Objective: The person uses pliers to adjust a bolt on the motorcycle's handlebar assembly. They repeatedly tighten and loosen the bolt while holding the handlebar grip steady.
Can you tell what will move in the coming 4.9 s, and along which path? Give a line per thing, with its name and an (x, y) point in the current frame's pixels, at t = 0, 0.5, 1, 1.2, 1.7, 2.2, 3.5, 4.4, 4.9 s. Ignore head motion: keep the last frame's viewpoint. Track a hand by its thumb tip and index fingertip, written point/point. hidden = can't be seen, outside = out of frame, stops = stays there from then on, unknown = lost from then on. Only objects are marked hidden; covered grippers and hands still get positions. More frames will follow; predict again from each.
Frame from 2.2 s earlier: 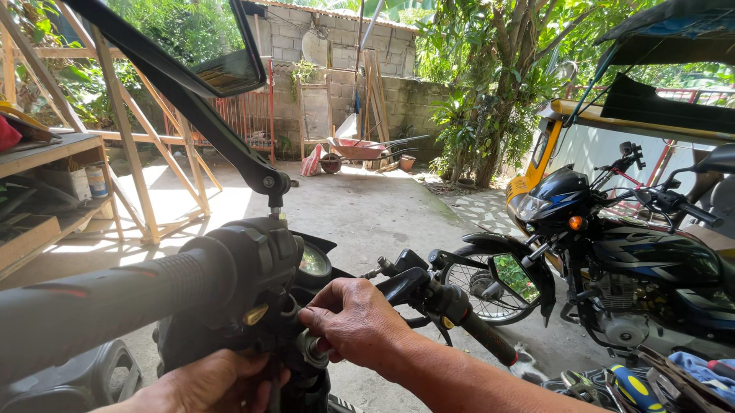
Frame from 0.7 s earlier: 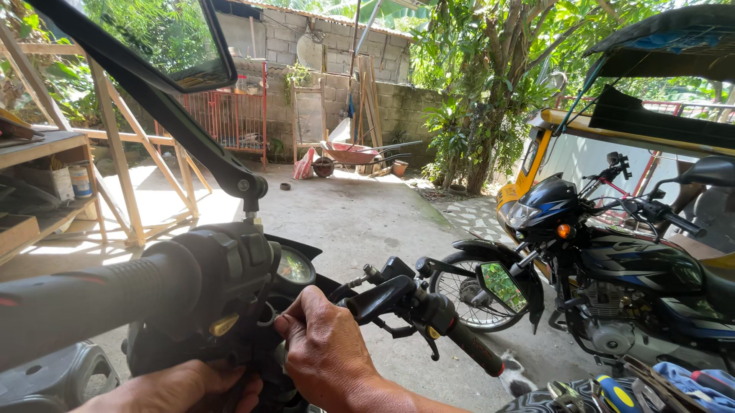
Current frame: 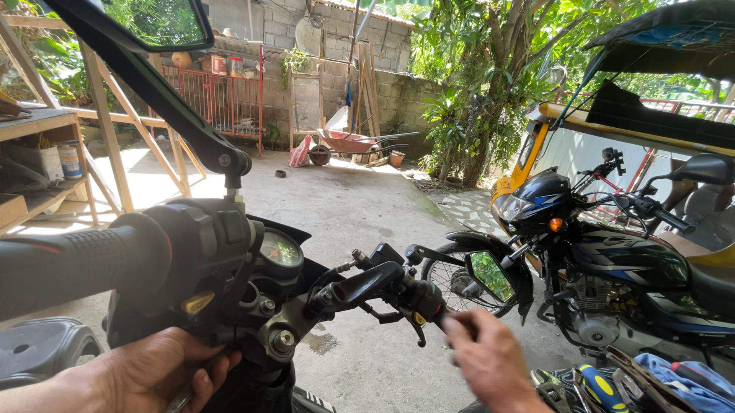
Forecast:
adjustable wrench: hidden hidden hidden hidden (386, 346) (314, 372) (314, 357) (309, 362) (312, 365)
left hand: (220, 344)/(227, 347) (223, 340)/(230, 345) (221, 338)/(223, 343) (223, 333)/(224, 343) (229, 336)/(233, 341) (234, 339)/(231, 344) (222, 334)/(221, 338) (220, 335)/(219, 340) (229, 335)/(224, 346)
right hand: (449, 327)/(449, 330) (503, 405)/(512, 401) (496, 390)/(508, 398) (491, 372)/(502, 385) (389, 298)/(371, 335) (297, 322)/(295, 364) (294, 316)/(277, 345) (293, 327)/(276, 347) (292, 322)/(282, 354)

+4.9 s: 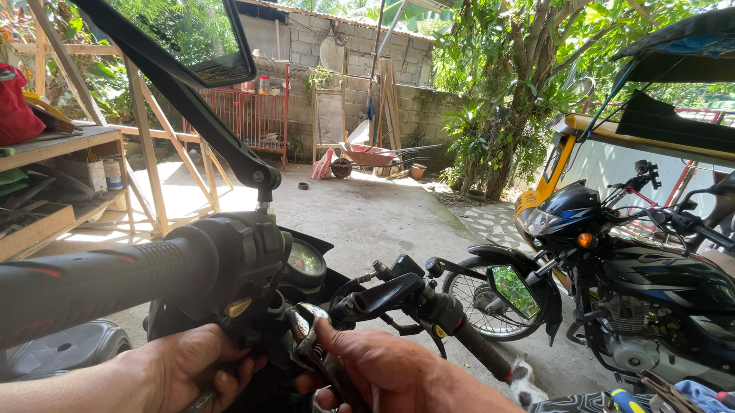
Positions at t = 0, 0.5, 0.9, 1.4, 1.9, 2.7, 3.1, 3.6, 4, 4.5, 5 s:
right hand: (315, 328)/(305, 360) (329, 330)/(311, 355) (332, 336)/(309, 349) (328, 338)/(311, 358) (331, 337)/(311, 353) (322, 341)/(300, 352) (317, 336)/(308, 361) (313, 342)/(308, 360) (325, 338)/(303, 351) (314, 336)/(305, 363) (323, 345)/(303, 356)

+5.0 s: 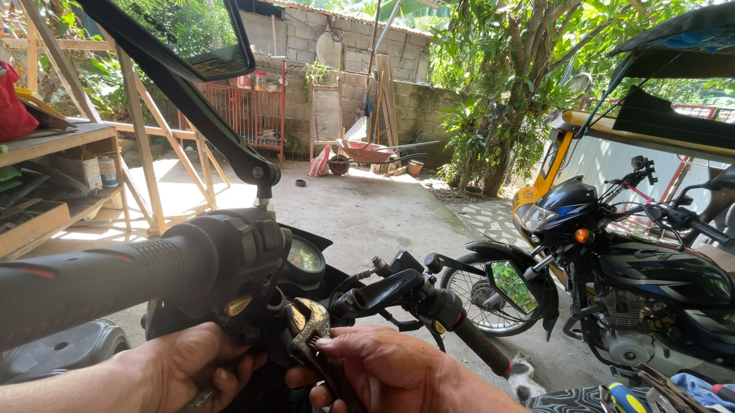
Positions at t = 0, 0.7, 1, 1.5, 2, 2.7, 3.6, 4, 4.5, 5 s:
adjustable wrench: (328, 367) (328, 367) (330, 367) (330, 368) (329, 369) (329, 367) (331, 370) (326, 367) (293, 368) (328, 374)
slim metal spanner: (199, 399) (200, 399) (200, 399) (199, 400) (197, 398) (200, 398) (201, 400) (217, 402) (248, 397) (278, 392)
left hand: (250, 325)/(250, 343) (253, 336)/(249, 347) (266, 330)/(267, 349) (253, 338)/(249, 348) (253, 338)/(251, 347) (257, 336)/(254, 346) (252, 338)/(249, 347) (225, 331)/(229, 335) (236, 333)/(238, 336) (282, 350)/(282, 353)
right hand: (324, 339)/(304, 351) (321, 342)/(301, 354) (319, 330)/(300, 353) (315, 338)/(309, 355) (320, 340)/(305, 354) (319, 337)/(311, 354) (318, 339)/(315, 355) (318, 335)/(316, 350) (289, 332)/(274, 350) (325, 343)/(314, 359)

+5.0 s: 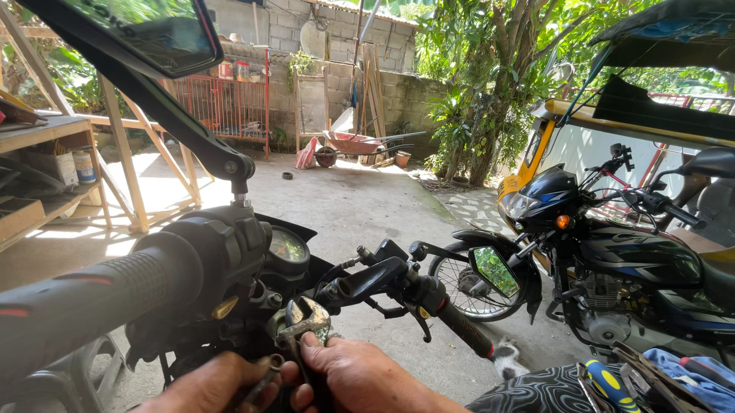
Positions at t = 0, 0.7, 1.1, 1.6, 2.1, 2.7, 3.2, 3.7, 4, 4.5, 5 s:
adjustable wrench: (308, 365) (339, 358) (361, 353) (356, 334) (293, 357) (299, 362) (302, 358) (328, 360) (360, 348) (356, 352) (285, 363)
slim metal spanner: (260, 385) (196, 393) (194, 387) (182, 386) (183, 395) (190, 383) (192, 379) (182, 384) (176, 387) stops
left hand: (263, 344)/(263, 347) (226, 330)/(229, 338) (230, 332)/(233, 338) (231, 341)/(236, 346) (218, 329)/(242, 330) (227, 330)/(229, 336) (231, 338)/(238, 336) (229, 337)/(231, 337) (223, 334)/(225, 336) stops
right hand: (304, 335)/(294, 351) (315, 311)/(307, 342) (315, 305)/(311, 336) (305, 298)/(305, 327) (295, 316)/(284, 351) (298, 318)/(288, 349) (299, 322)/(290, 353) (311, 318)/(305, 347) (310, 303)/(312, 334) (306, 303)/(314, 333) (305, 329)/(297, 353)

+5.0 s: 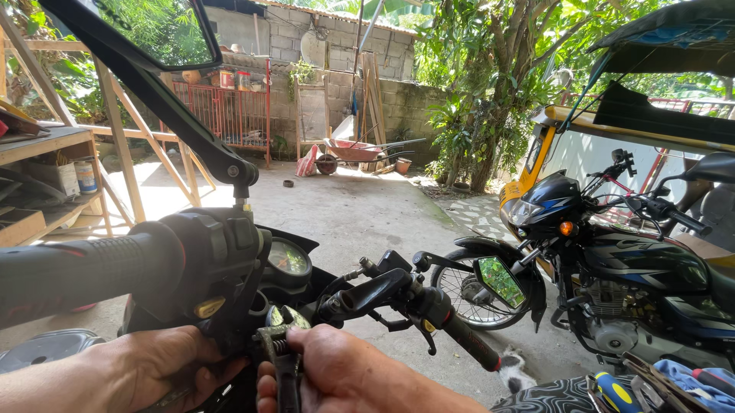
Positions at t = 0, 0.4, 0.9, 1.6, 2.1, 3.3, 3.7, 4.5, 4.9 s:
adjustable wrench: (287, 372) (295, 369) (335, 365) (362, 349) (354, 357) (304, 367) (309, 363) (348, 349) (313, 367)
left hand: (228, 346)/(227, 349) (227, 347)/(228, 351) (219, 343)/(224, 345) (219, 339)/(224, 343) (226, 351)/(229, 353) (229, 350)/(230, 353) (228, 349)/(226, 357) (226, 350)/(226, 354) (211, 338)/(217, 349)
right hand: (307, 336)/(299, 362) (300, 333)/(282, 355) (312, 323)/(312, 356) (305, 304)/(314, 341) (302, 302)/(304, 344) (297, 314)/(295, 367) (303, 313)/(304, 365) (308, 293)/(312, 334) (308, 318)/(302, 364)

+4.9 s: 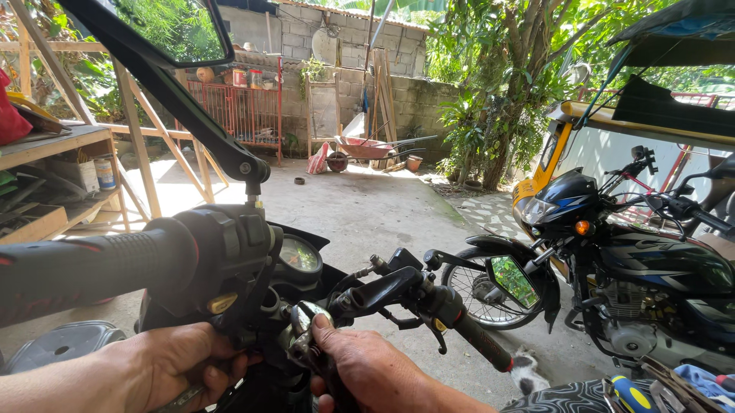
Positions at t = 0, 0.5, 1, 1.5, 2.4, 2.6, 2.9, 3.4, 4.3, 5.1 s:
adjustable wrench: (324, 365) (300, 367) (356, 357) (336, 362) (314, 360) (353, 356) (355, 348) (307, 364) (353, 355) (322, 368)
left hand: (223, 334)/(228, 345) (238, 343)/(237, 349) (240, 348)/(238, 356) (221, 334)/(230, 348) (237, 341)/(235, 343) (243, 344)/(241, 348) (242, 343)/(240, 350) (218, 328)/(228, 340) (240, 344)/(236, 350) (242, 346)/(236, 353)
right hand: (318, 315)/(313, 362) (304, 315)/(293, 363) (317, 307)/(319, 342) (322, 311)/(319, 350) (307, 311)/(303, 353) (318, 308)/(320, 341) (315, 299)/(313, 330) (310, 321)/(298, 359) (327, 321)/(325, 347) (324, 336)/(304, 357)

